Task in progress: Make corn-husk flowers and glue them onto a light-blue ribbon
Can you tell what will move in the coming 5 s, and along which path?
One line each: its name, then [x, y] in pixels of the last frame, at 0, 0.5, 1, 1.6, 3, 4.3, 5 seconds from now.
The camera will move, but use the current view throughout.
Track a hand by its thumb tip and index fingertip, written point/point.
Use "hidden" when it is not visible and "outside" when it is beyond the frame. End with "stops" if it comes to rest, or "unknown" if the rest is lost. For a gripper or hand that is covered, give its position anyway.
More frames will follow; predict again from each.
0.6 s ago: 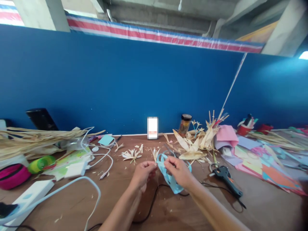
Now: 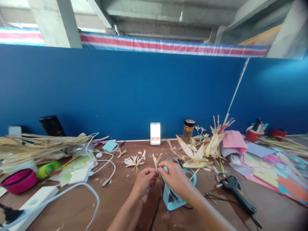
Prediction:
small corn-husk flower: [156, 162] [160, 164] [159, 165] [161, 165] [163, 165] stops
left hand: [160, 170]/[157, 173] [164, 174]/[160, 177] [164, 175]/[159, 177] [164, 175]/[160, 177] [163, 174]/[162, 180] [162, 177]/[162, 182] [165, 171]/[165, 173]
right hand: [162, 167]/[159, 168] [164, 171]/[162, 174] [163, 172]/[164, 176] [160, 172]/[163, 176] [164, 170]/[164, 176] [164, 167]/[167, 176] [165, 167]/[164, 174]

